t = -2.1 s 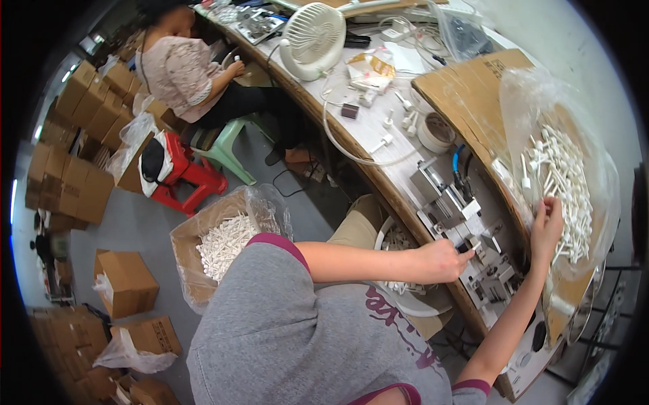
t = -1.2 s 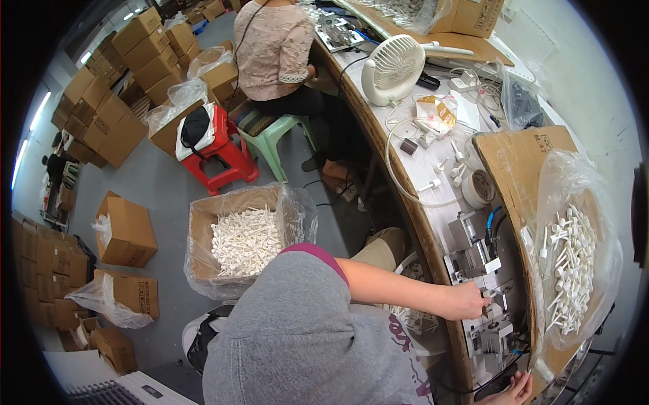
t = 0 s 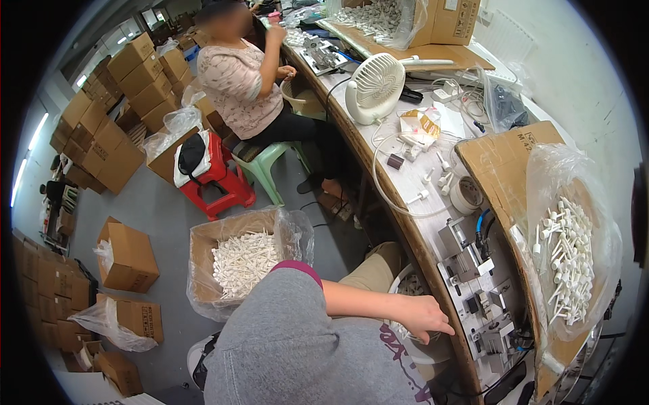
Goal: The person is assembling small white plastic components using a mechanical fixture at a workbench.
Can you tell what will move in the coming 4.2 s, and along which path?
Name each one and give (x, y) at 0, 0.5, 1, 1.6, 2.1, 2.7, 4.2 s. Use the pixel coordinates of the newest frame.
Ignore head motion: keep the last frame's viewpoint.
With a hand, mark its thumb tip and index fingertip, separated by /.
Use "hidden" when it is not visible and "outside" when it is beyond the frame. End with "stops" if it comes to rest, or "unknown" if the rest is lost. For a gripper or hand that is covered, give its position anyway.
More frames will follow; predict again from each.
left hand: (421, 344)/(452, 331) (420, 342)/(447, 331) (399, 331)/(424, 320) (369, 342)/(390, 337) (357, 340)/(378, 330) (360, 340)/(380, 331) (347, 291)/(352, 272)
right hand: outside (519, 402)/(524, 401) (419, 334)/(431, 326) (469, 331)/(469, 334) (464, 325)/(478, 315) (469, 329)/(484, 321) (469, 334)/(472, 329)

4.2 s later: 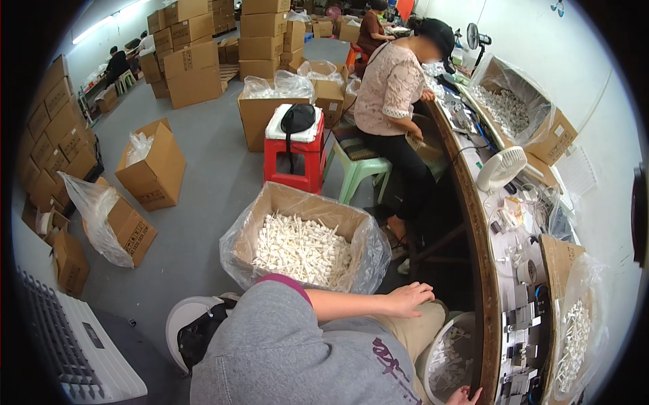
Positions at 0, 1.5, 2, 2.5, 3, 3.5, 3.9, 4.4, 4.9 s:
clear plastic bag of white parts: (576, 334) (576, 334) (576, 334) (576, 334) (576, 334) (576, 334) (576, 334) (576, 334) (560, 342)
left hand: (417, 315)/(430, 299) (407, 364)/(415, 364) (409, 369)/(418, 366) (413, 370)/(430, 366) (419, 366)/(436, 362) (427, 369)/(446, 365) (461, 373)/(484, 366) (590, 293)/(602, 262) (579, 306)/(577, 293)
right hand: (477, 390)/(478, 389) (413, 361)/(427, 343) (424, 363)/(438, 349) (457, 398)/(463, 391) (468, 390)/(464, 399) (472, 385)/(471, 390) (459, 392)/(465, 386) (569, 388)/(576, 386) (582, 360)/(580, 366)

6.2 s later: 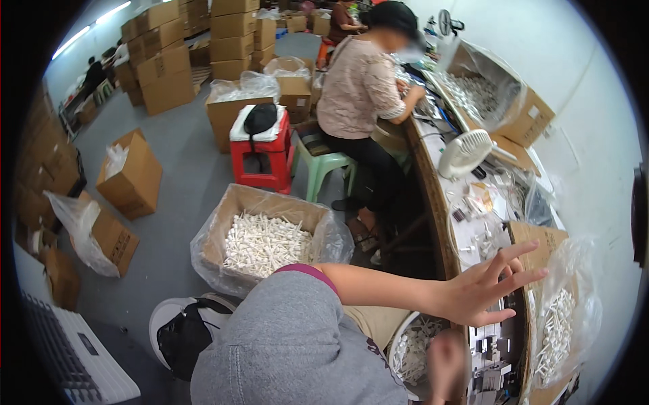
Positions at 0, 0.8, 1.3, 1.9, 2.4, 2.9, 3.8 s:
left hand: (507, 311)/(542, 271) (412, 250)/(419, 210) (244, 110)/(239, 109) (259, 119)/(256, 114) (281, 121)/(282, 119) (341, 159)/(335, 141) (402, 310)/(420, 295)
right hand: (432, 341)/(436, 340) (455, 362)/(458, 359) (459, 359)/(459, 359) (458, 360)/(459, 358) (456, 363)/(457, 361) (453, 365)/(456, 362) (447, 366)/(448, 364)

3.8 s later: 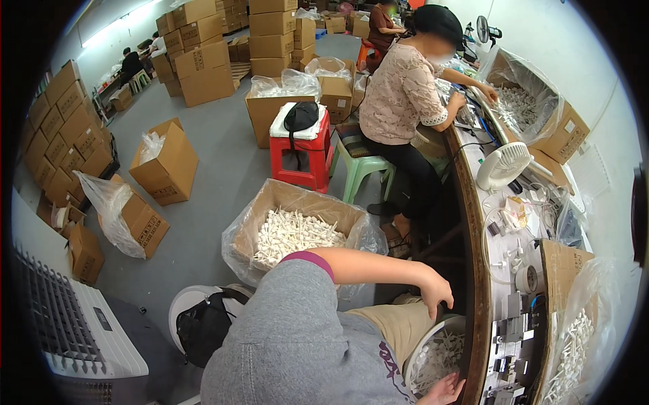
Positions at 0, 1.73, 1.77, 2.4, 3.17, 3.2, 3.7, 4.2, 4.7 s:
clear plastic bag of white parts: (576, 342) (567, 350) (567, 348) (568, 351) (563, 349) (564, 348) (577, 355) (577, 349) (566, 369)
left hand: (429, 321)/(448, 308) (592, 313)/(587, 307) (595, 312)/(590, 307) (588, 322)/(592, 309) (591, 338)/(598, 326) (589, 340)/(598, 328) unknown
right hand: (461, 383)/(463, 381) (587, 364)/(589, 365) (591, 359)/(592, 361) (584, 378)/(586, 381) unknown

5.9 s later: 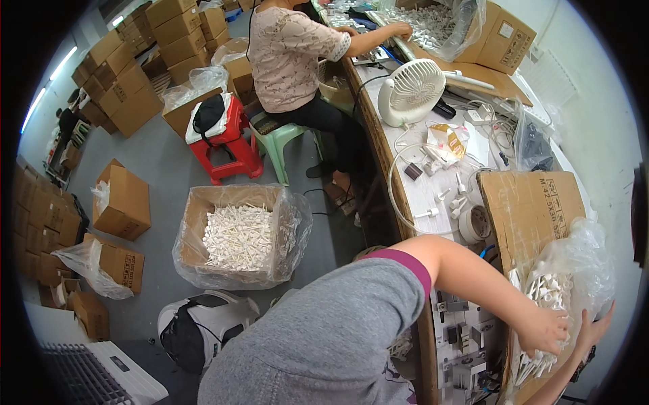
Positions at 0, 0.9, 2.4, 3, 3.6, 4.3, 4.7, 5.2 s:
clear plastic bag of white parts: (563, 299) (534, 344) stops
round white plastic basket: (402, 344) (402, 344) (402, 344) (381, 340) (403, 361) stops
white plastic stem part: hidden hidden hidden hidden (525, 348) (450, 356) (460, 358) (457, 401)
white plastic stem part: hidden hidden hidden hidden hidden hidden (524, 327) (461, 346)
left hand: (529, 361)/(552, 355) (360, 155)/(362, 150) (369, 291)/(388, 277) (440, 350)/(455, 346) (521, 330)/(531, 325) (522, 331)/(533, 326) (516, 331)/(526, 327) (430, 344)/(443, 346)
right hand: (594, 311)/(614, 302) (380, 340)/(386, 332) (374, 344)/(382, 333) (377, 352)/(389, 344) (524, 340)/(532, 342) (439, 360)/(451, 359) (447, 364)/(459, 364) (445, 396)/(457, 401)

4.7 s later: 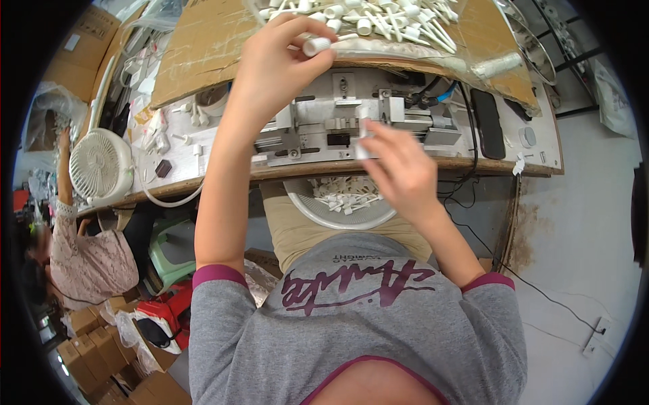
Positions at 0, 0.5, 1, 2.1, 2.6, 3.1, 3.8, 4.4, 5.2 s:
white plastic stem part: (362, 140) (437, 145) (402, 158) (379, 169) (346, 163) (363, 170) (360, 167) (343, 129) hidden
white plastic stem part: (322, 44) (349, 131) (341, 129) (344, 141) hidden hidden hidden hidden hidden
small white scrap: hidden hidden hidden hidden (518, 137) (392, 168) (366, 168) hidden hidden
left hand: (332, 55)/(330, 37) (344, 168)/(348, 153) (338, 167)/(342, 152) (384, 184)/(391, 171) (351, 168)/(364, 168) (368, 148)/(362, 179) (354, 152)/(349, 159) (348, 163)/(345, 150) (353, 162)/(352, 133)
right hand: (368, 158)/(369, 143) (424, 161)/(437, 145) (394, 175)/(403, 158) (381, 196)/(390, 180) (505, 139)/(510, 140) (392, 172)/(387, 162) (369, 172)/(371, 167) (386, 12)/(398, 14) (380, 126)/(382, 101)

